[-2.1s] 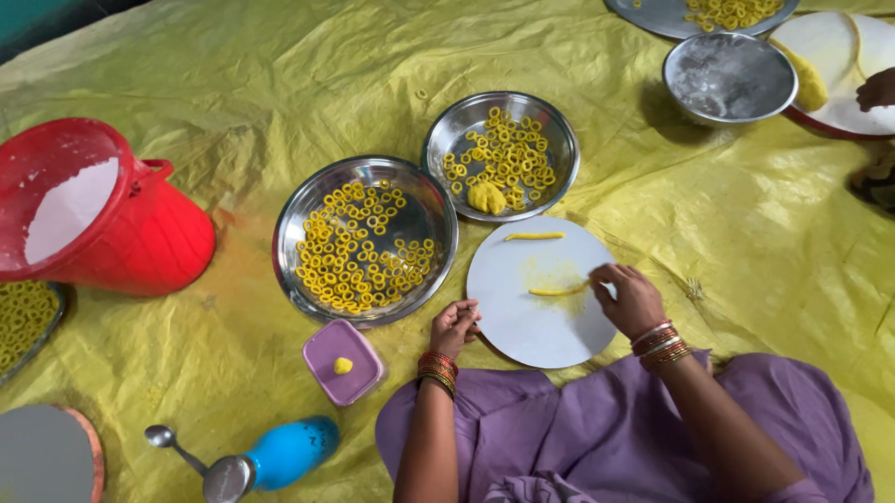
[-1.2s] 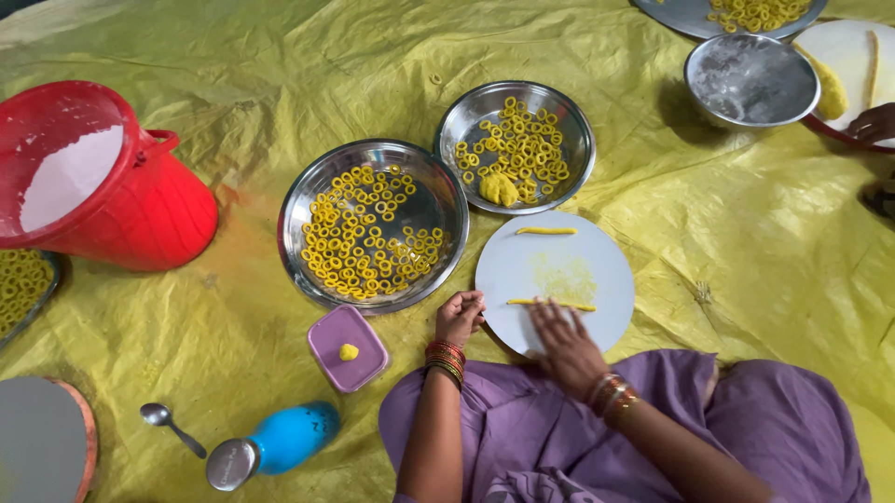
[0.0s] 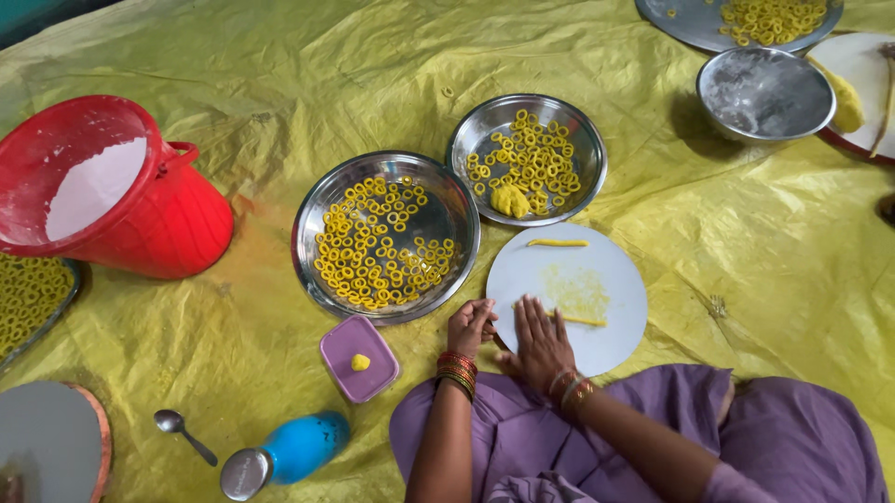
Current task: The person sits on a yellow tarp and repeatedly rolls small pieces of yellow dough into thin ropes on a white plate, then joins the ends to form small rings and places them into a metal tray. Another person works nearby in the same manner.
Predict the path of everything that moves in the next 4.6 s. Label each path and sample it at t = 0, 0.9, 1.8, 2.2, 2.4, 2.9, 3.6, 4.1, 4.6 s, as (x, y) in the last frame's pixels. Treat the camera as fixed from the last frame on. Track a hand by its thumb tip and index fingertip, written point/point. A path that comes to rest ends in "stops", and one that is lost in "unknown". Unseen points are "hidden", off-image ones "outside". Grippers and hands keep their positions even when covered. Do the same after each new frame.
long yellow dough rope: (562, 317) (562, 297) (570, 317) (572, 315) (570, 323) (573, 327) (574, 333) (578, 300) (583, 300)
right hand: (498, 355)/(523, 301) (498, 309)/(526, 263) (518, 344)/(547, 297) (518, 343)/(551, 295) (524, 360)/(551, 311) (532, 364)/(560, 316) (536, 378)/(566, 325) (506, 295)/(538, 254) (506, 302)/(541, 262)

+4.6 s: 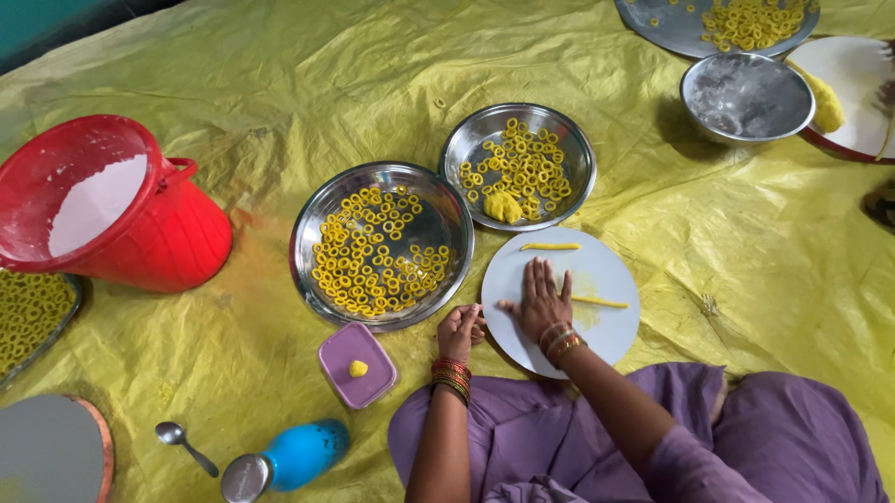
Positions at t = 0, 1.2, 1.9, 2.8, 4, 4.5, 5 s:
long yellow dough rope: (573, 298) (579, 293) (581, 287) (582, 322) (537, 317) (537, 311) (541, 302)
right hand: (498, 301)/(532, 261) (514, 303)/(548, 265) (530, 293)/(564, 255) (537, 367)/(563, 320) (522, 362)/(535, 317) (506, 359)/(535, 306) (517, 333)/(550, 288)

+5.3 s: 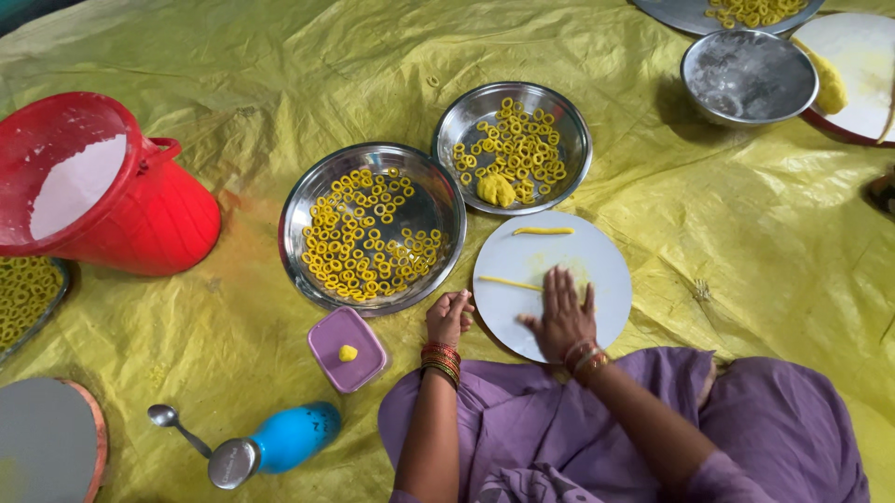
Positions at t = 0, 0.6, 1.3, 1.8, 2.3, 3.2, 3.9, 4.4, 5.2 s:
long yellow dough rope: (538, 288) (545, 290) (554, 284) (553, 296) (551, 314) (566, 302) (562, 307) (568, 310) (548, 303)
left hand: (464, 292)/(468, 298) (464, 292)/(468, 297) (462, 292)/(466, 298) (461, 293)/(466, 298) (461, 293)/(466, 298) (460, 293)/(463, 297) (458, 295)/(461, 300) (461, 299)/(460, 302) (476, 314)/(471, 309)
right hand: (519, 312)/(551, 270) (528, 314)/(563, 273) (546, 299)/(586, 260) (549, 321)/(583, 278) (558, 365)/(584, 315) (579, 342)/(615, 300) (597, 339)/(634, 303) (614, 342)/(614, 330) (615, 304)/(614, 304)

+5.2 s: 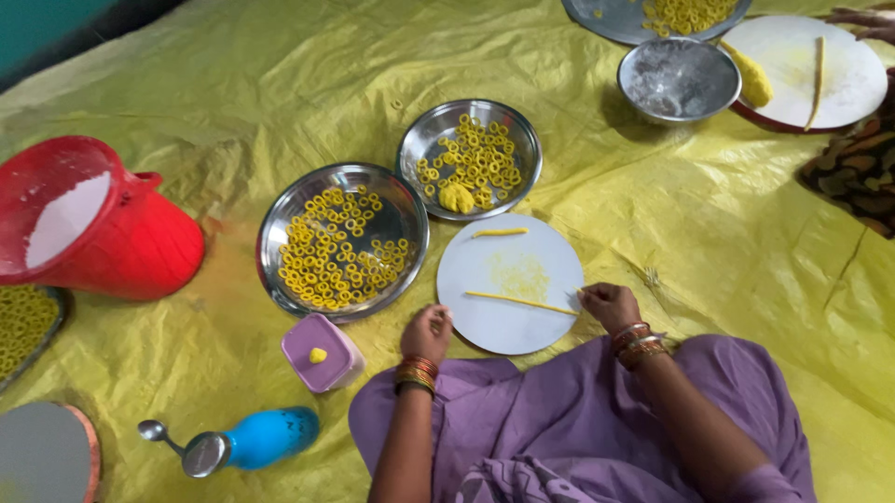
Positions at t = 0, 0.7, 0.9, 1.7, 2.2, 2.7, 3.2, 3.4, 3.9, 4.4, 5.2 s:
long yellow dough rope: (522, 302) (522, 297) (520, 300) (515, 307) (510, 310) (507, 313) (507, 307) (510, 298) (510, 298) (512, 291) (510, 312)
small yellow dough scrap: (580, 293) (557, 262) (559, 260) (487, 230) stops
left hand: (451, 315)/(446, 311) (484, 301)/(484, 285) (480, 300)/(478, 298) (422, 354)/(401, 341) (427, 349)/(414, 342) (438, 318)/(432, 306) (430, 314)/(425, 305) (426, 312)/(423, 305) (419, 309)/(419, 304) (417, 307)/(421, 304) (422, 307)/(427, 308)
right hand: (584, 298)/(584, 298) (563, 280)/(558, 262) (563, 277)/(558, 257) (461, 338)/(471, 293) (443, 343)/(463, 291) (445, 339)/(457, 290) (446, 327)/(466, 280) (447, 316)/(468, 270) (446, 319)/(465, 273) (454, 298)/(479, 253) (467, 358)/(484, 305)

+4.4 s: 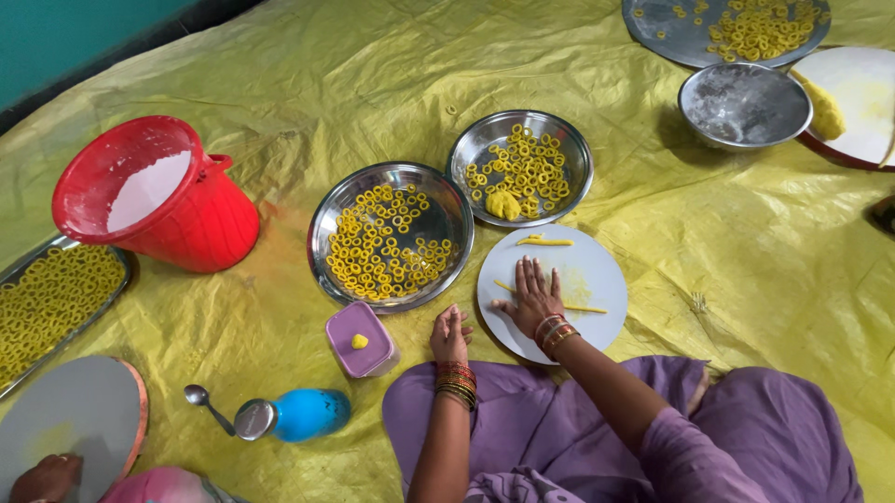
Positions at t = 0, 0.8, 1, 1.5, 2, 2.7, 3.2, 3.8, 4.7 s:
long yellow dough rope: (550, 303) (545, 324) (556, 304) (555, 317) (552, 334) (555, 332) (534, 323) (537, 326) (545, 306)
left hand: (453, 309)/(457, 307) (458, 310)/(462, 311) (456, 310)/(462, 312) (455, 312)/(462, 313) (457, 315)/(461, 315) (505, 313)/(510, 308) (476, 313)/(472, 296) (484, 331)/(480, 325) (480, 329)/(479, 325)
right hand: (491, 304)/(520, 262) (498, 364)/(521, 314) (515, 320)/(545, 279) (522, 348)/(547, 303) (549, 378)/(552, 334) (598, 344)/(607, 326) (546, 368)/(559, 324) (521, 373)/(547, 323) (547, 316)/(584, 277)

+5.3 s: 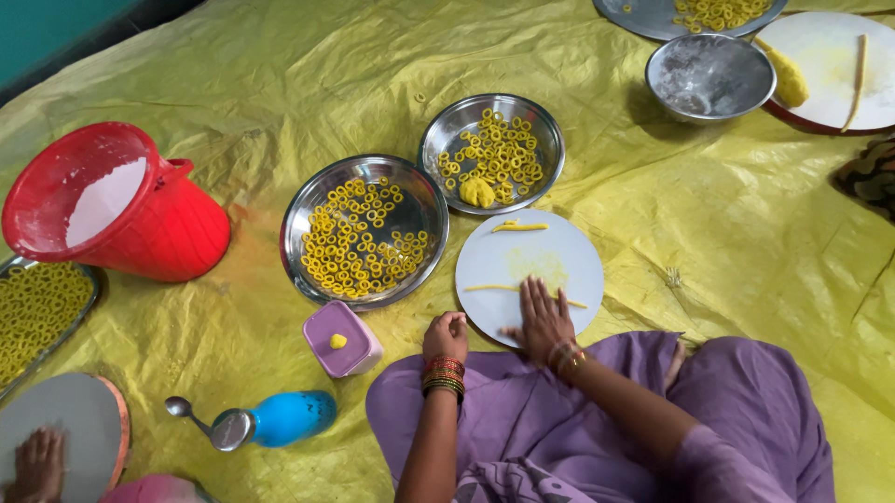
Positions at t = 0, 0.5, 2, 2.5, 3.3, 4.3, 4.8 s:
long yellow dough rope: (524, 289) (528, 284) (525, 308) (530, 308) (516, 303) stops
left hand: (463, 318)/(463, 317) (464, 318)/(463, 317) (467, 321)/(461, 306) (473, 299)/(470, 297) (455, 310)/(453, 304) (460, 311)/(455, 307) (455, 318)/(454, 304)
right hand: (500, 329)/(526, 281) (505, 313)/(534, 269) (556, 367)/(577, 317) (580, 335)/(604, 301) (520, 341)/(547, 291) (534, 350)/(560, 301) (535, 354)/(561, 305)

